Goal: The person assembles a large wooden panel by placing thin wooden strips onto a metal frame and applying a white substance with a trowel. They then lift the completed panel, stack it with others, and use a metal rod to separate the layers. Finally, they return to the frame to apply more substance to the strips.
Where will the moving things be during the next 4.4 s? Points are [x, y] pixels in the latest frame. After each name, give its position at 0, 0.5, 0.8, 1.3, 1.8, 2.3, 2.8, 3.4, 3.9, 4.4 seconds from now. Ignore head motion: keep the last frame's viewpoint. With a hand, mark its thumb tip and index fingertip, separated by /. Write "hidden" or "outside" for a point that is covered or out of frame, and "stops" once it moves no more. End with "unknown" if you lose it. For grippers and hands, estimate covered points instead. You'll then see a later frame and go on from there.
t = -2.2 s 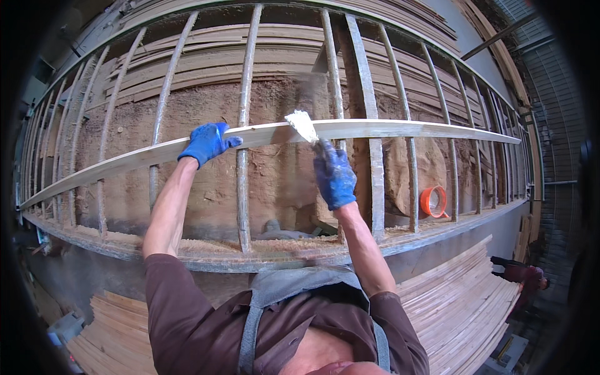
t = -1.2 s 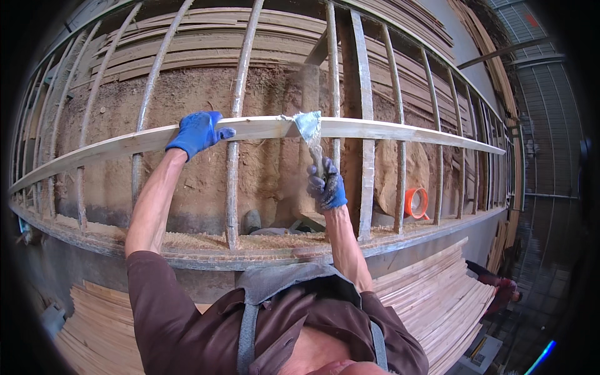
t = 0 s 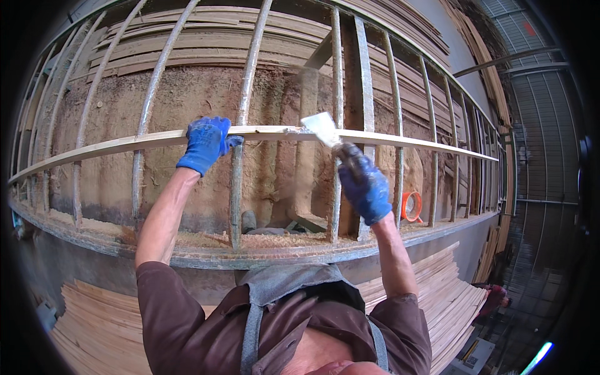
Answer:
metal putty knife: [327, 135] [342, 128] [346, 142] [318, 136] [348, 136] [318, 137] [350, 121] [351, 132] [354, 131] [335, 167]
right hand: [344, 169]/[345, 146] [354, 157]/[358, 139] [359, 168]/[361, 152] [336, 157]/[335, 144] [363, 161]/[365, 144] [337, 156]/[333, 143] [369, 139]/[365, 129] [363, 153]/[363, 141] [365, 159]/[369, 141] [338, 196]/[339, 178]

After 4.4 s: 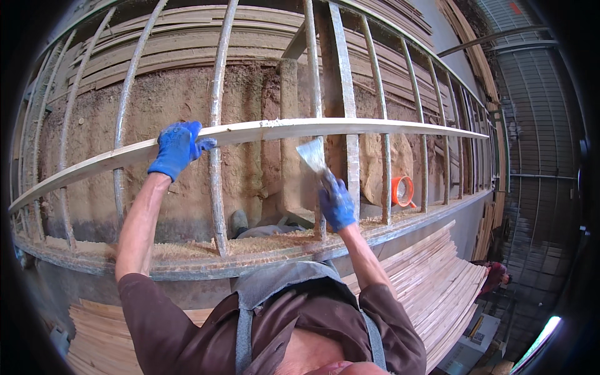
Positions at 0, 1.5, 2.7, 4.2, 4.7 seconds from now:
metal putty knife: [317, 161] [347, 123] [299, 136] [333, 141] [319, 123]
right hand: [322, 191]/[322, 173] [360, 133]/[361, 129] [318, 168]/[318, 141] [338, 166]/[344, 157] [333, 142]/[338, 129]

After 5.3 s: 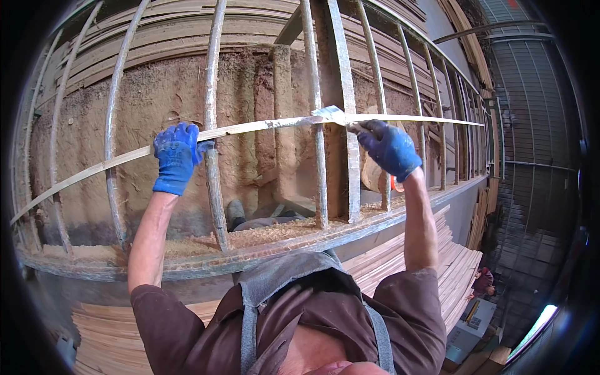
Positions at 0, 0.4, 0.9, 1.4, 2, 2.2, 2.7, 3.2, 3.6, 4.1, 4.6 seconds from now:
long thin wooden strip: [259, 126] [260, 122] [259, 123] [257, 122] [260, 124] [258, 127] [260, 124] [265, 116] [264, 115] [277, 112] [245, 128]
metal putty knife: [338, 118] [345, 117] [345, 125] [300, 118] [322, 112] [293, 116] [340, 122] [356, 119] [308, 116] [338, 130] [425, 184]
left hand: [205, 141]/[194, 133] [205, 140]/[192, 130] [212, 136]/[191, 132] [211, 137]/[192, 130] [206, 141]/[192, 133] [202, 140]/[193, 132] [207, 142]/[191, 131] [204, 132]/[184, 126] [207, 131]/[187, 123] [210, 124]/[193, 117] [189, 148]/[174, 133]
right hand: [359, 134]/[362, 129] [356, 143]/[360, 131] [358, 152]/[362, 139] [320, 145]/[324, 127] [343, 137]/[345, 125] [315, 132]/[316, 120] [359, 146]/[361, 135] [369, 151]/[377, 138] [317, 151]/[326, 134] [350, 167]/[358, 151] [430, 199]/[430, 200]

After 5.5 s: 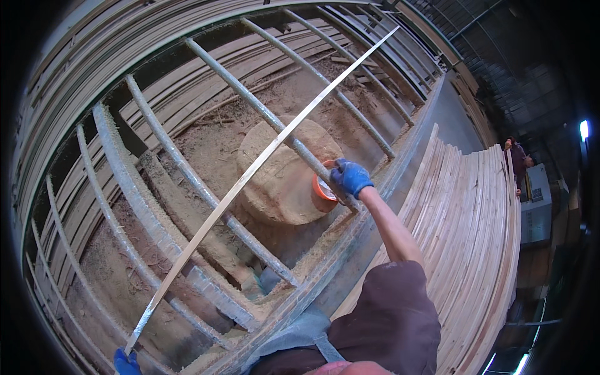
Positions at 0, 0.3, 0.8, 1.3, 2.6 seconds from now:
long thin wooden strip: [157, 298] [149, 301] [196, 349] [204, 358] hidden
metal putty knife: [333, 165] [344, 197] [344, 197] hidden hidden
left hand: [123, 356]/[118, 358] [125, 345]/[120, 344] outside outside [328, 321]/[323, 317]
right hand: [330, 173]/[331, 167] [229, 215]/[215, 194] [269, 297]/[271, 292] [303, 285]/[296, 280] outside

